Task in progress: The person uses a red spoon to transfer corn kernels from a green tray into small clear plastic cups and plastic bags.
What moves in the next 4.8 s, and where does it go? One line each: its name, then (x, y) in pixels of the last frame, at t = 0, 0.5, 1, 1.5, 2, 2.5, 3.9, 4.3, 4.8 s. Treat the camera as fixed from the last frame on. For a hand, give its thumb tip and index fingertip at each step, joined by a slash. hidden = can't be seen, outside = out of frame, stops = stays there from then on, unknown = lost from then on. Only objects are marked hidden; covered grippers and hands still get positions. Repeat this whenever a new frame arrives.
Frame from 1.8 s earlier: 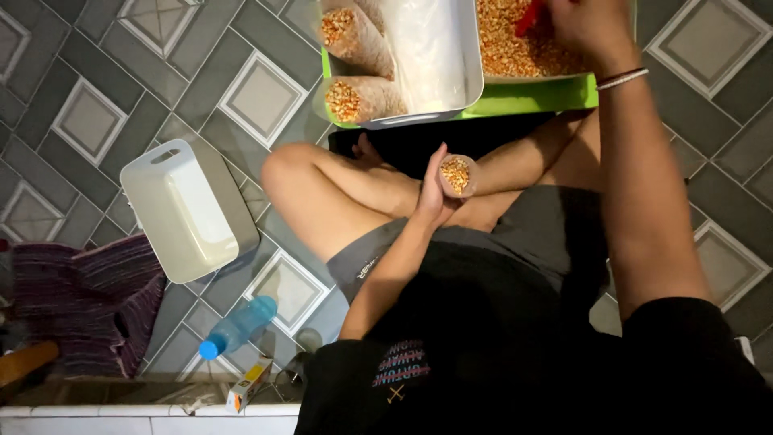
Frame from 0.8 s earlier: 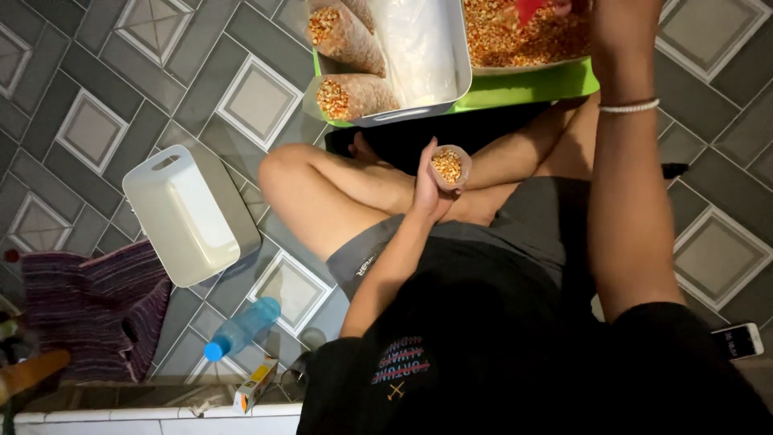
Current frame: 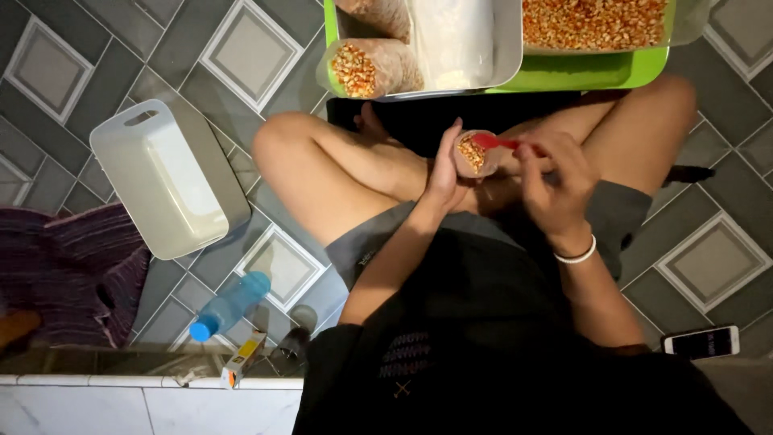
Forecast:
red plastic spoon: (512, 145) (550, 97) outside outside outside (503, 103) outside outside outside
clear plastic bag of corn kernels: (475, 155) (465, 135) (457, 120) (453, 136) (449, 129) (457, 116) (463, 117) (462, 117) (455, 117)
left hand: (463, 117)/(485, 134) (451, 99)/(471, 110) (447, 87)/(466, 107) (439, 104)/(457, 122) (439, 102)/(441, 98) (451, 81)/(464, 94) (450, 79)/(467, 95) (451, 82)/(468, 98) (442, 84)/(464, 104)
right hand: (519, 139)/(519, 134) (584, 86)/(584, 88) outside outside outside (527, 79)/(523, 79) outside outside outside

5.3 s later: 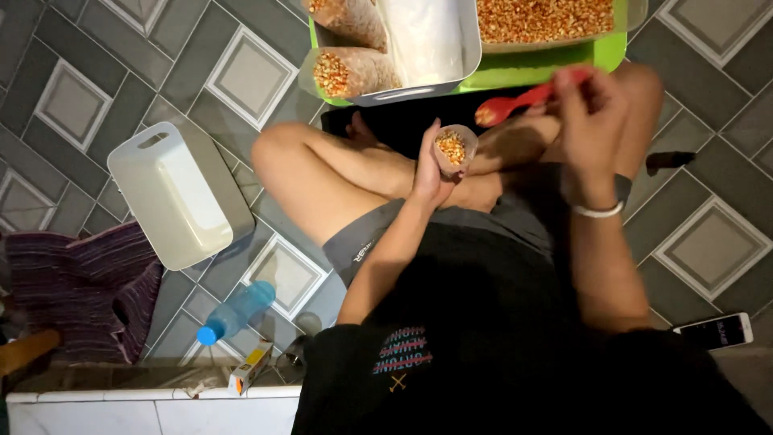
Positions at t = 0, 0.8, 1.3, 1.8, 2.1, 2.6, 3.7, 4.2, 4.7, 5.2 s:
red plastic spoon: (530, 97) (593, 5) outside outside (556, 57) (471, 162) hidden hidden outside outside
clear plastic bag of corn kernels: (454, 149) (454, 152) (454, 157) (453, 156) (455, 152) (456, 151) (442, 144) (448, 139) (469, 134) (460, 141)
left hand: (438, 120)/(457, 136) (439, 123)/(455, 139) (439, 127)/(455, 142) (439, 127)/(455, 139) (441, 122)/(458, 134) (444, 117)/(461, 129) (426, 116)/(439, 117) (432, 105)/(449, 117) (448, 101)/(466, 112) (443, 109)/(466, 124)
right hand: (557, 71)/(554, 78) (606, 39)/(594, 41) unknown

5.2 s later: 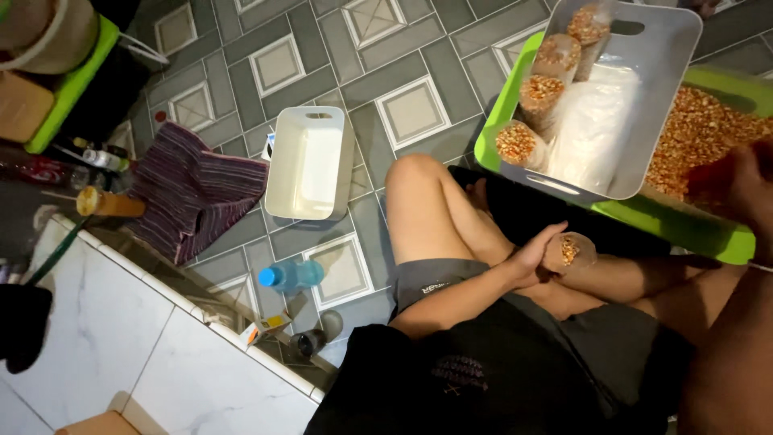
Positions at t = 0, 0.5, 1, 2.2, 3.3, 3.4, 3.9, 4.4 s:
red plastic spoon: (722, 170) (722, 176) (739, 171) (590, 245) outside outside (739, 155) (726, 169)
clear plastic bag of corn kernels: (568, 254) (543, 265) (556, 265) (504, 237) (553, 248) (561, 251) (569, 261) (542, 256)
left hand: (568, 219)/(582, 243) (545, 236)/(549, 247) (559, 235)/(567, 257) (516, 202)/(527, 224) (562, 218)/(567, 237) (567, 221)/(581, 245) (573, 230)/(584, 250) (546, 231)/(550, 241)
right hand: (745, 142)/(740, 154) (753, 156)/(752, 174) outside (596, 257)/(594, 236) outside outside outside/(771, 147) outside/(762, 152)

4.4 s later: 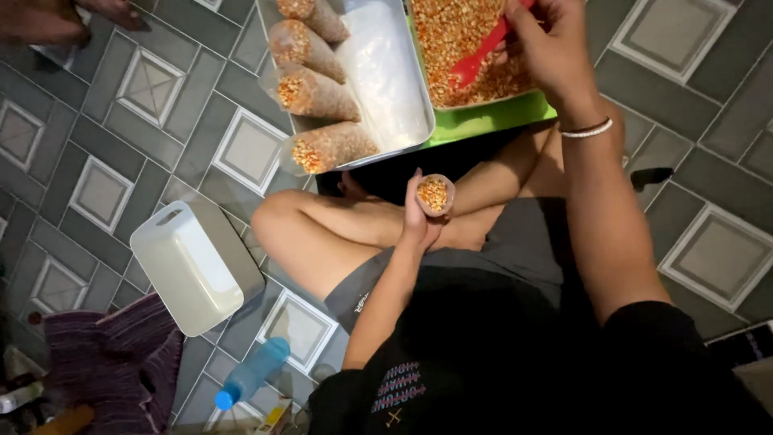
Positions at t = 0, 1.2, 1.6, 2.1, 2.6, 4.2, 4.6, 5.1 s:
red plastic spoon: (490, 42) (523, 74) (498, 49) (496, 37) (508, 53) (490, 4) (495, 14) (511, 36)
clear plastic bag of corn kernels: (434, 196) (446, 190) (448, 193) (444, 191) (443, 187) (444, 186) stops
left hand: (421, 173)/(431, 178) (432, 160)/(451, 172) (432, 167)/(450, 179) (428, 163)/(447, 177) (426, 160)/(448, 175) (426, 160)/(448, 171) stops
right hand: (511, 2)/(504, 10) (540, 56)/(535, 63) (503, 22)/(506, 35) outside (524, 23)/(520, 38) outside outside (523, 7)/(517, 19)

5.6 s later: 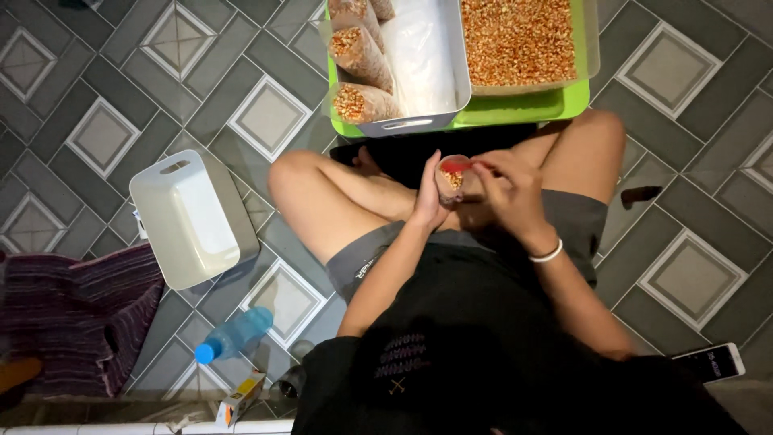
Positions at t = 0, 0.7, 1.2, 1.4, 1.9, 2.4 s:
red plastic spoon: (475, 167) (467, 188) (477, 182) (476, 180) (479, 172) (470, 175)
left hand: (442, 144)/(461, 158) (439, 147)/(459, 160) (443, 156)/(461, 173) (440, 156)/(450, 156) (476, 188)/(462, 149) (472, 178)/(468, 154)
right hand: (475, 162)/(473, 158) (457, 187)/(455, 171) (472, 181)/(470, 168) (473, 179)/(472, 172) (473, 173)/(472, 164) (462, 191)/(467, 169)

